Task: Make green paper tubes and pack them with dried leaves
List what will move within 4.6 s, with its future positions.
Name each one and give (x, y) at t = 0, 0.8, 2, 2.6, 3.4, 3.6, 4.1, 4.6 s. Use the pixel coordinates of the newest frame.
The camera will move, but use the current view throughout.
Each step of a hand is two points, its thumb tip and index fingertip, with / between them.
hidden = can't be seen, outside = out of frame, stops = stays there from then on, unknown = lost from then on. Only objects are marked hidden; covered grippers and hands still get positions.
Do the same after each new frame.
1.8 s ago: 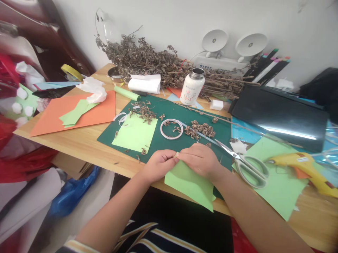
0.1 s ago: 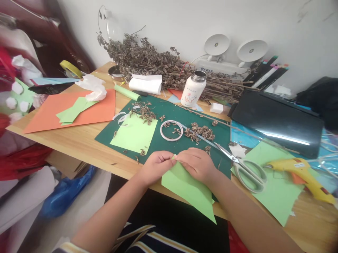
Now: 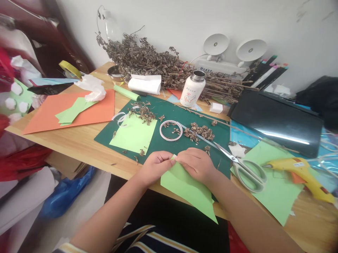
light green paper sheet (rolls into a tube): (189, 187) (188, 187) (179, 209) (189, 226) (183, 229) (182, 230) (191, 232) (192, 234)
white tape backing strip: hidden hidden (194, 198) (208, 220) (204, 221) (201, 222) (210, 225) (211, 226)
left hand: (177, 160)/(173, 169) (177, 161)/(172, 171) (177, 176)/(167, 185) (180, 189)/(166, 193) (185, 211)/(168, 206) (183, 209)/(166, 204) (184, 211)/(175, 209) (186, 212)/(178, 209)
right hand: (181, 160)/(175, 162) (182, 161)/(175, 163) (182, 178)/(176, 178) (191, 186)/(184, 189) (195, 196)/(190, 200) (192, 196)/(187, 200) (192, 193)/(197, 204) (197, 195)/(197, 204)

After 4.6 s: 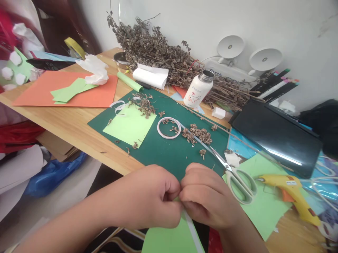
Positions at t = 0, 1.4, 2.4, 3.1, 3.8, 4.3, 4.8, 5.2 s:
light green paper sheet (rolls into a tube): (172, 238) (174, 236) (180, 239) (166, 227) (144, 195) (169, 165) (176, 171) (175, 166)
white tape backing strip: (193, 232) (195, 229) (199, 233) (187, 214) (209, 188) hidden hidden hidden
left hand: (169, 213)/(161, 208) (177, 220)/(159, 214) (181, 224)/(167, 217) (167, 199)/(148, 202) (130, 157)/(121, 166) (150, 150)/(138, 158) (156, 156)/(156, 155) (156, 156)/(155, 149)
right hand: (184, 196)/(183, 206) (191, 199)/(188, 212) (189, 204)/(194, 214) (192, 194)/(191, 207) (259, 203)/(255, 210) (313, 190)/(298, 172) (188, 160)/(180, 158) (180, 183)/(185, 165)

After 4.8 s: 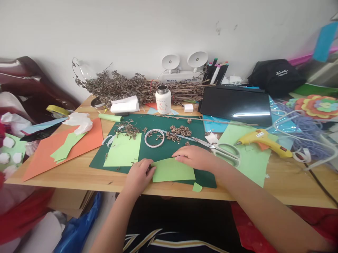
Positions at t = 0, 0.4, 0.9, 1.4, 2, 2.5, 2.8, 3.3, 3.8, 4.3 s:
left hand: (153, 166)/(154, 165) (152, 166)/(150, 161) (151, 174)/(153, 169) (158, 180)/(166, 174) (165, 179)/(162, 175) (161, 174)/(163, 176) (163, 178)/(166, 175) (161, 176)/(165, 172) stops
right hand: (176, 157)/(172, 159) (179, 178)/(175, 162) (180, 176)/(181, 181) (182, 175)/(180, 181) (177, 176)/(177, 176) (178, 174)/(177, 174) (179, 173)/(179, 176) (178, 171)/(179, 174) stops

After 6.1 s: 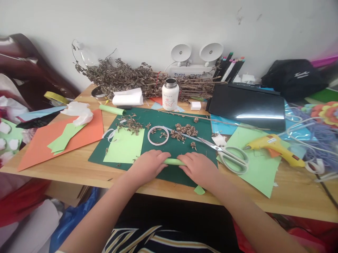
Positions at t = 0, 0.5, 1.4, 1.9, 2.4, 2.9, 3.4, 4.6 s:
light green paper sheet (rolls into a tube): (174, 162) (172, 182) (171, 191) (168, 205) (180, 207) (186, 204) (167, 173) (176, 175)
left hand: (164, 164)/(168, 157) (157, 176)/(158, 167) (152, 198)/(149, 185) (170, 225)/(167, 201) (193, 222)/(201, 209) (199, 212)/(207, 199) (161, 170)/(148, 156) (160, 179)/(166, 172)
right hand: (182, 165)/(179, 162) (179, 186)/(176, 186) (191, 195)/(186, 192) (177, 206)/(171, 195) (180, 193)/(176, 193) (182, 180)/(177, 173) (185, 184)/(183, 171) (194, 187)/(189, 188)

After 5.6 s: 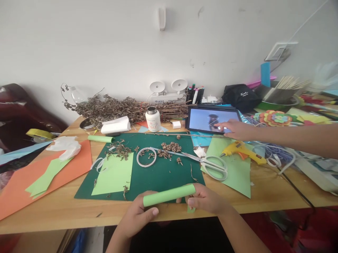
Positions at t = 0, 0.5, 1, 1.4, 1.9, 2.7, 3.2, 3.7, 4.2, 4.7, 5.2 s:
light green paper sheet (rolls into a tube): (169, 195) (169, 194) (169, 194) (169, 196) (169, 197) (167, 197) (164, 195) (142, 191) (133, 188) (144, 189) (156, 150)
left hand: (158, 208)/(163, 199) (156, 208)/(161, 197) (155, 208)/(162, 194) (155, 209)/(162, 196) (155, 209)/(161, 197) (153, 208)/(156, 197) (144, 196)/(148, 195) (151, 187)/(142, 181) (149, 186)/(145, 191) (148, 178)/(145, 178) (162, 152)/(162, 150)
right hand: (198, 183)/(194, 186) (199, 170)/(194, 166) (206, 188)/(200, 190) (187, 203)/(180, 203) (187, 205)/(183, 205) (186, 208)/(180, 204) (187, 208)/(177, 205) (181, 196)/(177, 200) (181, 196)/(176, 199) (185, 176)/(181, 178) (178, 161)/(177, 161)

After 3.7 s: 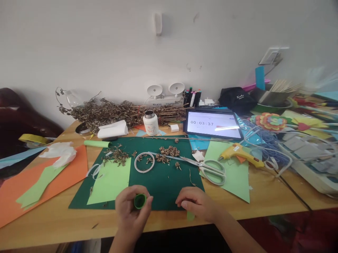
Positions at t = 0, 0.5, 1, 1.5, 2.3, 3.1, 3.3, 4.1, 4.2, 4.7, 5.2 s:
light green paper sheet (rolls into a tube): (139, 201) (130, 197) (141, 198) (153, 156) (156, 172) (151, 161) (149, 162) (165, 171) (165, 170) (167, 176) (162, 170)
small dried leaf cluster: (177, 165) (177, 165) (177, 165) (176, 163) (176, 155) hidden hidden hidden hidden hidden hidden
left hand: (149, 195)/(139, 190) (146, 195)/(143, 200) (146, 186)/(143, 185) (160, 158)/(159, 156) (169, 176)/(165, 176) (162, 159)/(158, 163) (159, 159)/(156, 163) (172, 170)/(167, 173) (172, 171)/(167, 173) (175, 176)/(170, 178) (170, 170)/(166, 174)
right hand: (180, 203)/(176, 207) (180, 203)/(175, 207) (184, 182)/(180, 184) (176, 166)/(175, 166) (178, 157)/(178, 154) (177, 148)/(173, 147) (180, 149)/(175, 147) (173, 151)/(172, 149) (174, 149)/(173, 146) (176, 150)/(172, 146) (172, 156)/(170, 151)

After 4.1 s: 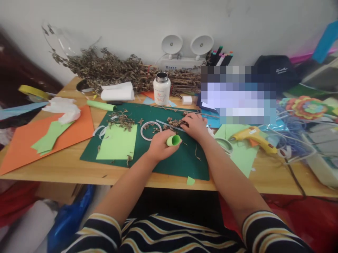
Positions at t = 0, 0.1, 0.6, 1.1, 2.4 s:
light green paper sheet (rolls into a tube): (173, 141) (173, 141) (174, 146) (170, 139) (173, 156)
left hand: (181, 141)/(174, 143) (181, 142)/(174, 144) (184, 147)/(178, 148) (179, 141)/(173, 144) (184, 156)/(178, 156)
right hand: (181, 124)/(180, 121) (183, 122)/(182, 119) (186, 123)/(182, 118) (179, 128)/(178, 123) (179, 129)/(180, 130)

